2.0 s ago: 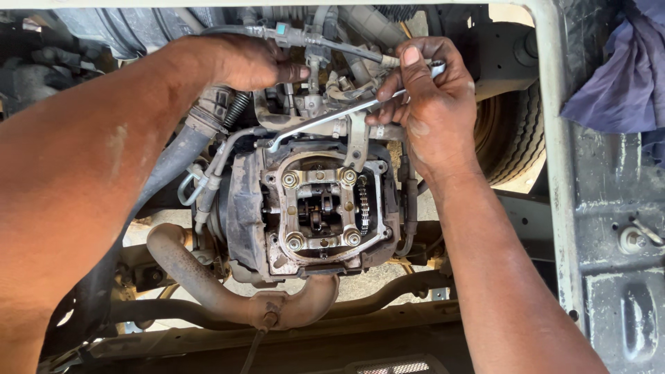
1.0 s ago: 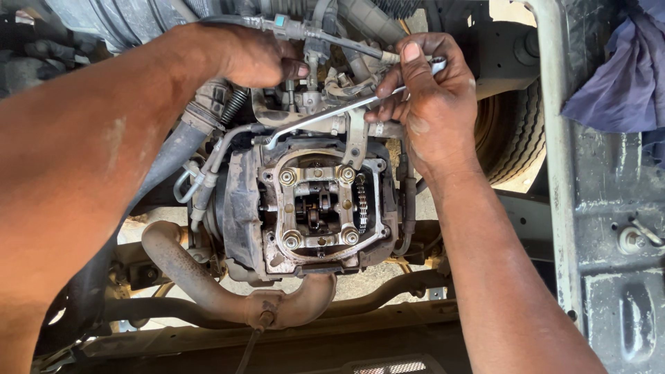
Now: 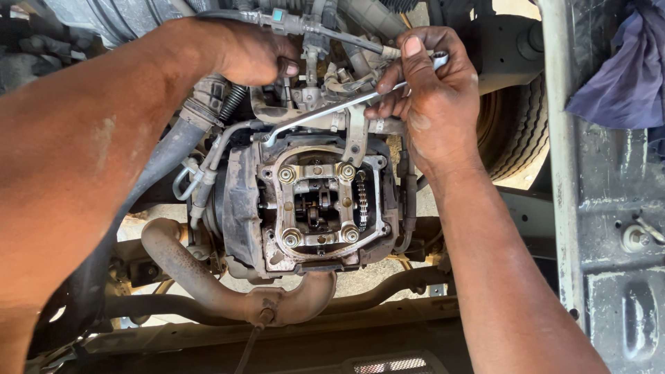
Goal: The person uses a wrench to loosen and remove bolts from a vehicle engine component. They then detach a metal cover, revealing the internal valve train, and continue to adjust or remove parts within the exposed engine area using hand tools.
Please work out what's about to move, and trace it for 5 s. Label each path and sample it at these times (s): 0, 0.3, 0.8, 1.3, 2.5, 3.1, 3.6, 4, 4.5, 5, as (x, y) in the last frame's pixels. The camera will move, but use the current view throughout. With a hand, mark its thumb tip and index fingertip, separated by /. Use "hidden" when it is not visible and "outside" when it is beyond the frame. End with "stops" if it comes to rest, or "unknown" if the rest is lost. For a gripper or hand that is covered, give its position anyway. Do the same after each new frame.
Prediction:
left hand: (296, 71)/(288, 73) (304, 66)/(279, 51) (284, 70)/(284, 71) (293, 66)/(274, 66) (303, 69)/(282, 65) (277, 72)/(279, 75) (291, 69)/(286, 74) (299, 64)/(290, 58) (293, 72)/(292, 62) (297, 69)/(297, 61)

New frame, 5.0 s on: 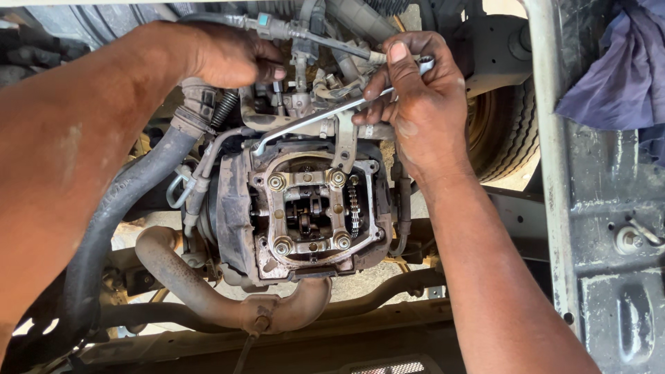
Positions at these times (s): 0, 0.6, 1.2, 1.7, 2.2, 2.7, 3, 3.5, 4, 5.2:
left hand: (285, 76)/(286, 67) (291, 72)/(273, 67) (278, 71)/(273, 77) (285, 85)/(283, 77) (283, 71)/(280, 69) (292, 80)/(281, 77) (277, 75)/(282, 75) (288, 71)/(263, 78) (273, 76)/(279, 74) (270, 78)/(279, 77)

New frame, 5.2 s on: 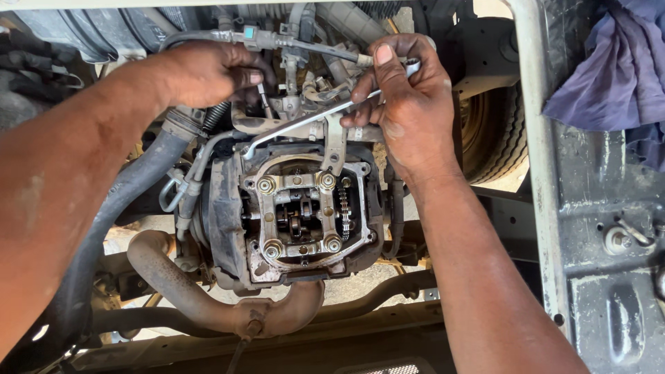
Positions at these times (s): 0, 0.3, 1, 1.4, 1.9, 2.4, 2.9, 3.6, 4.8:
left hand: (260, 86)/(269, 84) (275, 78)/(271, 65) (261, 80)/(278, 76) (279, 78)/(265, 74) (274, 78)/(266, 76) (279, 76)/(261, 70) (278, 76)/(262, 69) (278, 74)/(261, 70) (264, 143)/(251, 144)

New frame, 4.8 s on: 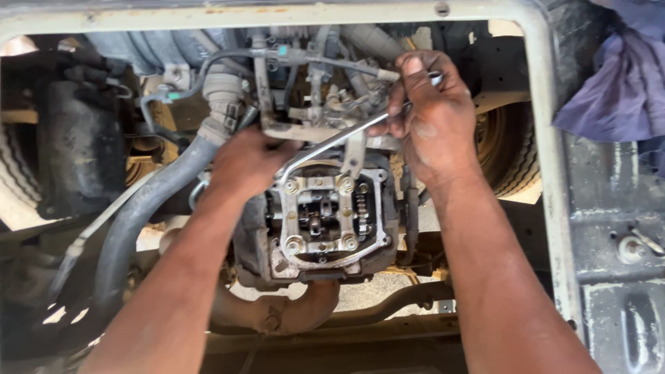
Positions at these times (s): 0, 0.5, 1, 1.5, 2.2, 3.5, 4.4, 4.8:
silver double-ended ring wrench: (359, 127) (365, 127) (370, 138) (353, 154) (461, 231) (431, 221) (429, 214) (427, 210)
left hand: (294, 149)/(282, 150) (308, 145)/(287, 148) (301, 138)/(284, 145) (542, 246)/(525, 230) (248, 52)/(237, 34) (320, 102)/(315, 107) (322, 111)/(339, 115) (327, 103)/(333, 109)
right hand: (410, 59)/(396, 66) (419, 54)/(403, 65) (429, 58)/(410, 69) (407, 73)/(387, 76) (453, 112)/(427, 126) (405, 135)/(394, 152) (406, 129)/(393, 144) (404, 128)/(392, 141)

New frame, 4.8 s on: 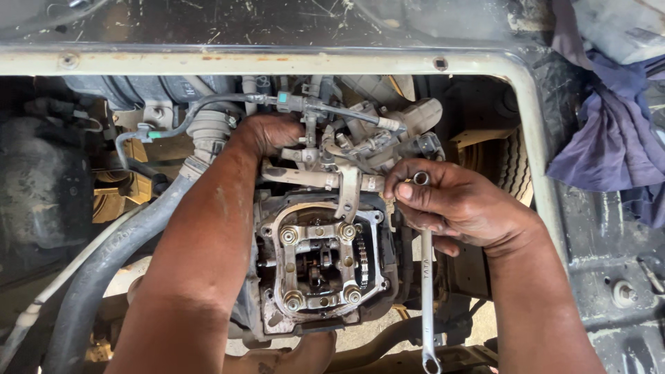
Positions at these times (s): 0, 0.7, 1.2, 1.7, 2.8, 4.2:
silver double-ended ring wrench: (427, 272) (421, 270) (417, 267) (414, 262) hidden (392, 97)
left hand: (312, 140)/(317, 144) (310, 146)/(316, 154) (299, 146)/(301, 147) (301, 135)/(301, 141) (302, 127)/(299, 115) (306, 122)/(307, 115)
right hand: (402, 187)/(388, 197) (396, 186)/(384, 195) (398, 183)/(383, 194) (406, 177)/(390, 190) (448, 63)/(431, 80) (443, 86)/(453, 86)

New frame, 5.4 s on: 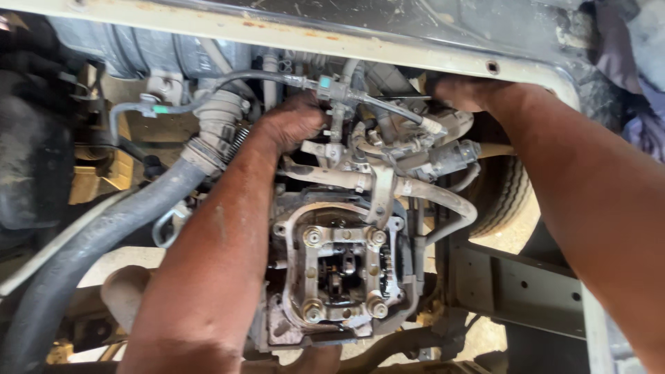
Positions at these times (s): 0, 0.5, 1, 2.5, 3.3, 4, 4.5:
silver double-ended ring wrench: (400, 98) (398, 102) (416, 91) (424, 89) (398, 80) (390, 69) (414, 71)
left hand: (338, 122)/(343, 117) (337, 127)/(340, 117) (343, 124)/(350, 114) (352, 129)/(354, 117) (345, 126)/(347, 104) (356, 136)/(353, 115) (360, 133)/(357, 110)
right hand: (451, 92)/(457, 97) (439, 68)/(434, 79) (480, 61)/(469, 66) (494, 84)/(496, 82) (415, 61)/(437, 46) (421, 49)/(406, 55) (459, 56)/(464, 49)

